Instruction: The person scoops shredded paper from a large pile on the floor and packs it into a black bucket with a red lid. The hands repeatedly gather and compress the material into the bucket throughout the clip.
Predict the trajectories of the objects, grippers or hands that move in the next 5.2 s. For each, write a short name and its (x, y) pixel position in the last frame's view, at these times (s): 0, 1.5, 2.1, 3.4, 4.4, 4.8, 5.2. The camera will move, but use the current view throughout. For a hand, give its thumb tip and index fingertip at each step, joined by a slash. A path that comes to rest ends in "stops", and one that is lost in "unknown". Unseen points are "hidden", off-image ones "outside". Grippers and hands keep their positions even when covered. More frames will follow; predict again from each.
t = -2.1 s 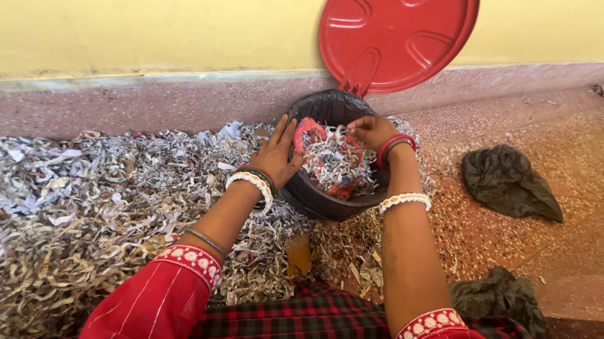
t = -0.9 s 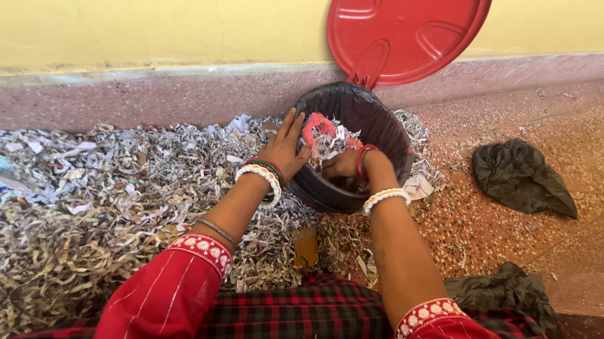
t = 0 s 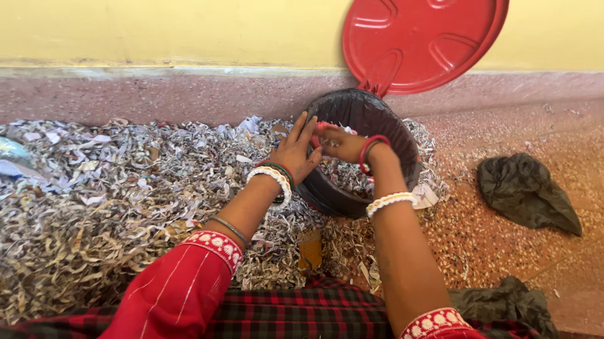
shredded paper clump with blue wrapper: hidden (248, 161) (245, 153) (372, 154) (363, 164) stops
left hand: (319, 156)/(313, 117) (235, 169)/(247, 148) (223, 149)/(226, 147) (355, 136)/(371, 117) (251, 155)/(242, 117) (245, 178)/(241, 147) (243, 175)/(244, 153)
right hand: (324, 151)/(316, 135) (267, 174)/(256, 153) (258, 153)/(252, 144) (394, 134)/(388, 111) (248, 149)/(247, 127) (262, 163)/(265, 136) (271, 163)/(269, 140)

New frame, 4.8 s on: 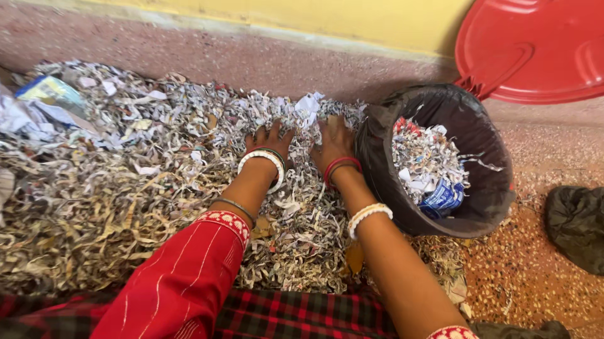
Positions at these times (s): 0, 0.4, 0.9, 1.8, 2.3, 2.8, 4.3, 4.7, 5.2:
small clump of shredded paper: (302, 144) (305, 142) (299, 143) (366, 105) (469, 144) (433, 163) stops
large clump of shredded paper: hidden hidden hidden hidden hidden hidden (259, 155) (277, 139) (300, 124)
left hand: (291, 165)/(292, 129) (288, 161)/(293, 136) (273, 151)/(277, 143) (346, 72)/(351, 58) (449, 134)/(473, 104) (392, 147)/(398, 92) (224, 143)/(228, 141) (236, 109)/(236, 108) (268, 90)/(283, 83)
right hand: (311, 150)/(320, 120) (318, 150)/(320, 124) (327, 142)/(321, 133) (392, 110)/(395, 83) (486, 147)/(489, 120) (403, 134)/(408, 98) (293, 162)/(286, 150) (307, 129)/(298, 120) (342, 105)/(337, 92)

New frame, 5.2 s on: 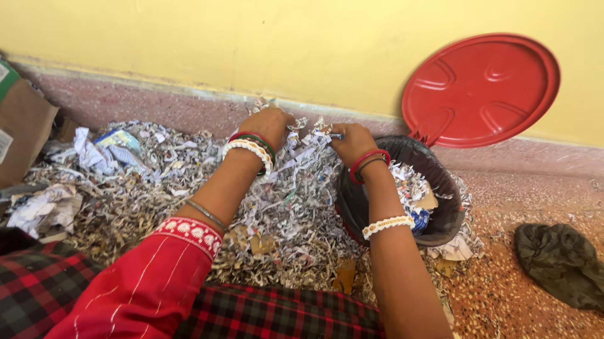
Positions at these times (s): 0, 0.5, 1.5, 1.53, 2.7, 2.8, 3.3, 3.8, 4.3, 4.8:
large clump of shredded paper: (304, 155) (325, 135) (284, 179) (284, 179) (326, 149) (337, 148) (455, 160) (417, 195) stops
left hand: (282, 131)/(292, 127) (314, 105)/(323, 101) (260, 171)/(266, 152) (261, 173)/(268, 153) (299, 120)/(317, 113) (316, 118)/(335, 110) (441, 143)/(453, 131) (405, 176)/(411, 141) (332, 191)/(331, 150) (278, 205)/(278, 180)
right hand: (332, 141)/(329, 134) (360, 126)/(355, 115) (304, 193)/(304, 167) (303, 195)/(304, 168) (355, 149)/(337, 135) (376, 147)/(355, 131) (481, 166)/(482, 155) (429, 176)/(425, 157) (348, 182)/(342, 157) (305, 195)/(301, 177)

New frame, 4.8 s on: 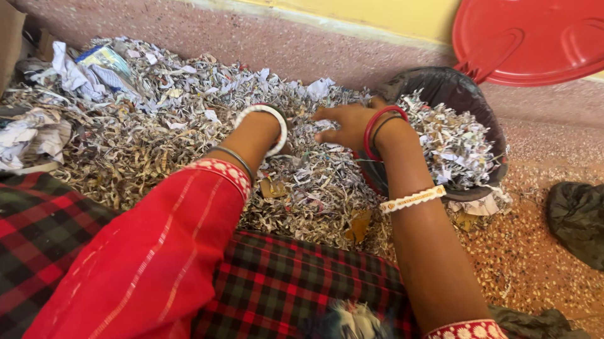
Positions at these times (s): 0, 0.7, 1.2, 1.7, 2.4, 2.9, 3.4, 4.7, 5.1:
stringy clump of shredded paper: (304, 151) (297, 158) (308, 147) (344, 127) (575, 92) (477, 144) (442, 148) (475, 163) (475, 163)
left hand: (285, 152)/(286, 122) (280, 156)/(282, 142) (282, 121)/(284, 116) (320, 85)/(332, 83) (548, 51)/(560, 50) (456, 108)/(473, 102) (392, 148)/(394, 100) (396, 130)/(412, 102) (391, 153)/(405, 140)
right hand: (319, 142)/(315, 120) (315, 165)/(306, 152) (331, 139)/(325, 129) (376, 110)/(363, 98) (591, 97)/(579, 82) (493, 133)/(488, 105) (401, 158)/(399, 135) (428, 144)/(417, 125) (425, 187)/(418, 174)

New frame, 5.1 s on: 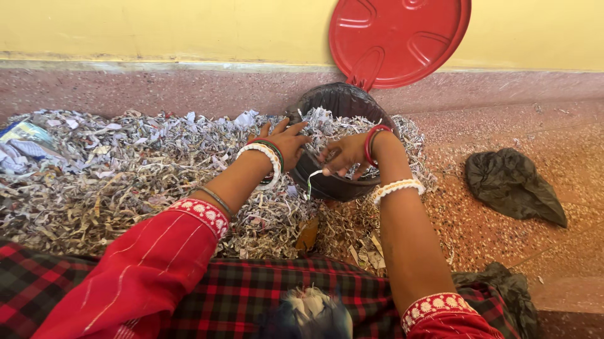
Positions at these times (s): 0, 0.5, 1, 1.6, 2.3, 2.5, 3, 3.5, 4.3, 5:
stringy clump of shredded paper: (340, 139) (346, 138) (350, 143) (354, 136) (342, 148) (342, 149) (333, 145) (340, 141) (340, 141) (332, 144)
left hand: (298, 154)/(309, 141) (304, 141)/(306, 117) (308, 150)/(298, 111) stops
right hand: (327, 174)/(324, 166) (316, 141)/(323, 119) (314, 161)/(318, 145) (312, 142)/(319, 120) (346, 114)/(346, 107) (343, 127)/(362, 117) (329, 146)/(341, 139) (353, 143)/(340, 139) (345, 163)/(334, 161) (331, 143)/(345, 137)

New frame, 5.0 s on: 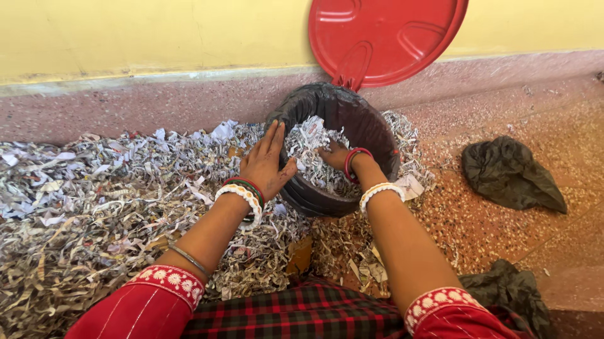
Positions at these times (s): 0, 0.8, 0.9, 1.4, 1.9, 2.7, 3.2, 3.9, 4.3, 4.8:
stringy clump of shredded paper: (319, 153) (331, 152) (329, 151) (320, 165) (325, 157) (330, 151) (337, 155) stops
left hand: (293, 164)/(280, 125) (293, 164)/(279, 124) (293, 164)/(279, 124) (294, 166)/(280, 125) (292, 162)/(279, 123) (293, 163)/(280, 124) (295, 165)/(282, 126) (293, 163)/(278, 125) (268, 149)/(265, 119) (95, 121)/(93, 86)
right hand: (318, 151)/(333, 142) (298, 170)/(290, 160) (297, 168)/(289, 160) (302, 140)/(301, 120) (299, 157)/(300, 133) (298, 180)/(297, 175) (333, 143)/(340, 133) (304, 147)/(309, 128) (290, 131)/(292, 116) (217, 115)/(216, 103)

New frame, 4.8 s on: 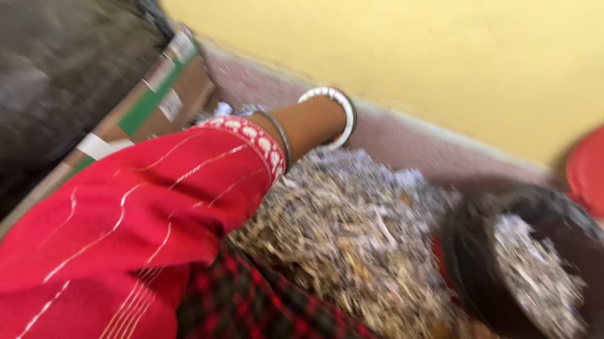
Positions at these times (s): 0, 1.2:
left hand: (344, 132)/(354, 107) (316, 159)/(325, 148)
right hand: (473, 180)/(462, 166) (344, 172)/(339, 155)

